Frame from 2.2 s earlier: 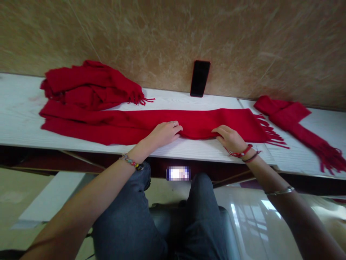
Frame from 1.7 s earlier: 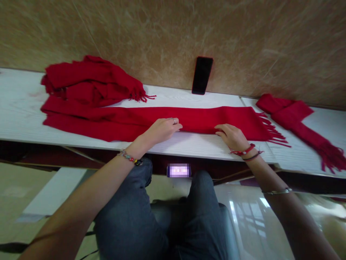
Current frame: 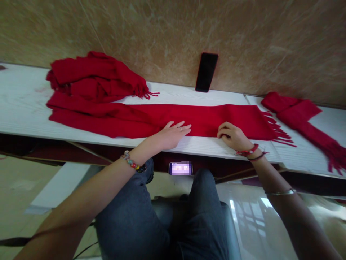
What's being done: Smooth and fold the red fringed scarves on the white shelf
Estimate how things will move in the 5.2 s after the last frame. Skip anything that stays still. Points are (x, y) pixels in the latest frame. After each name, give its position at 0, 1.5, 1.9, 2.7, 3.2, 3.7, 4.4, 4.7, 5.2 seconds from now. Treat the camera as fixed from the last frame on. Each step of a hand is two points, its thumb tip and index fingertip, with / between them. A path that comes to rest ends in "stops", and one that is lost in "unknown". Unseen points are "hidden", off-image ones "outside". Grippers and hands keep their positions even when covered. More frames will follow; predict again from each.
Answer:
left hand: (178, 136)/(191, 131) (189, 145)/(195, 134) unknown
right hand: (223, 135)/(219, 140) (201, 115)/(200, 108) (203, 114)/(203, 107) (190, 119)/(185, 111) (188, 121)/(179, 116) (188, 118)/(180, 113) (187, 115)/(182, 109) (188, 114)/(184, 108) (188, 118)/(184, 111)

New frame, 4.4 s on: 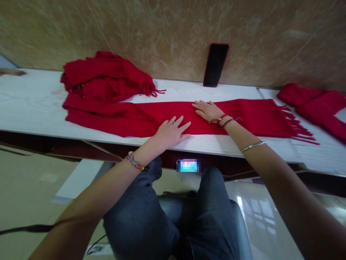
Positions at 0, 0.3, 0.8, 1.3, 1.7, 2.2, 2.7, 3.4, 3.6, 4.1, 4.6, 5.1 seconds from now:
left hand: (191, 135)/(189, 123) (192, 131)/(189, 123) (190, 126)/(191, 120) (164, 126)/(167, 119) (152, 125)/(155, 124) (137, 128)/(146, 128) (138, 129)/(147, 126) (153, 129)/(161, 127) (155, 126)/(162, 126) (151, 125)/(162, 122) (168, 127)/(169, 126) (166, 124)/(169, 124)
right hand: (195, 111)/(189, 105) (196, 111)/(191, 104) (196, 115)/(192, 107) (196, 116)/(192, 109) (196, 116)/(193, 109) (189, 125)/(182, 115) (186, 133)/(178, 122) (190, 132)/(177, 129) (187, 134)/(177, 127) (187, 130)/(177, 126) (184, 133)/(176, 122) (189, 127)/(184, 128)

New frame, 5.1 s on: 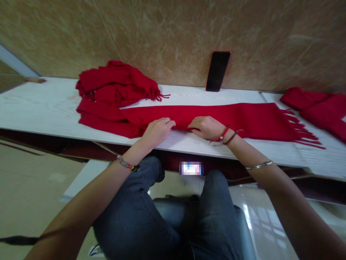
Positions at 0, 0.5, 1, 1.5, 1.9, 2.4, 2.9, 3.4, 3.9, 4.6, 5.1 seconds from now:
left hand: (170, 126)/(173, 127) (173, 128)/(175, 128) (171, 128)/(175, 130) (165, 128)/(172, 129) (165, 135)/(173, 134) (176, 136)/(180, 130) (185, 103)/(185, 99) (180, 109)/(182, 104) (181, 115)/(182, 109) (184, 112)/(186, 110) (183, 110)/(186, 110)
right hand: (191, 130)/(187, 130) (194, 130)/(191, 132) (195, 130)/(192, 131) (193, 136)/(194, 137) (196, 132)/(195, 132) (194, 136)/(196, 132) (216, 87)/(220, 74) (208, 95)/(209, 86) (212, 93)/(215, 82) (214, 90)/(217, 79) (204, 81)/(224, 69)

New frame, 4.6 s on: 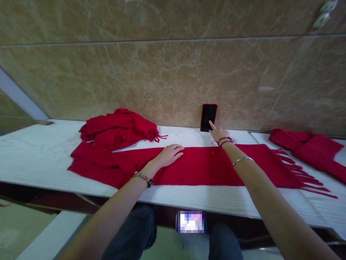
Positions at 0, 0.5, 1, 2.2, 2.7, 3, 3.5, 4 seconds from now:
left hand: (182, 153)/(184, 150) (182, 151)/(184, 150) (178, 146)/(181, 147) (174, 166)/(172, 151) (181, 175)/(182, 162) (180, 178)/(179, 164) (179, 171)/(177, 159) (179, 171)/(177, 159)
right hand: (209, 131)/(211, 122) (199, 123)/(215, 114) (205, 126)/(212, 115) (187, 158)/(186, 149) (187, 161)/(186, 152) (185, 168)/(182, 155) (184, 174)/(182, 156) (186, 175)/(184, 153)

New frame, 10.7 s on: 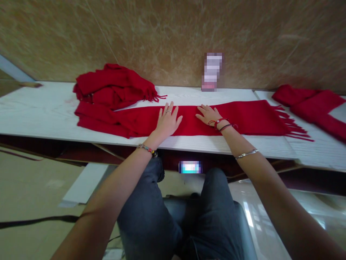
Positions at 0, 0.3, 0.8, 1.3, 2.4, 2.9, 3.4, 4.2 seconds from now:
left hand: (180, 117)/(176, 107) (183, 119)/(179, 112) (167, 121)/(162, 113) (180, 118)/(175, 111) (177, 117)/(172, 110) (173, 112)/(167, 105) (174, 115)/(170, 108) (179, 120)/(174, 112)
right hand: (195, 115)/(196, 108) (195, 116)/(196, 108) (196, 116)/(197, 108) (194, 115)/(195, 105) (192, 118)/(192, 110) (192, 117)/(192, 109) (191, 118)/(191, 110) (185, 127)/(185, 115)

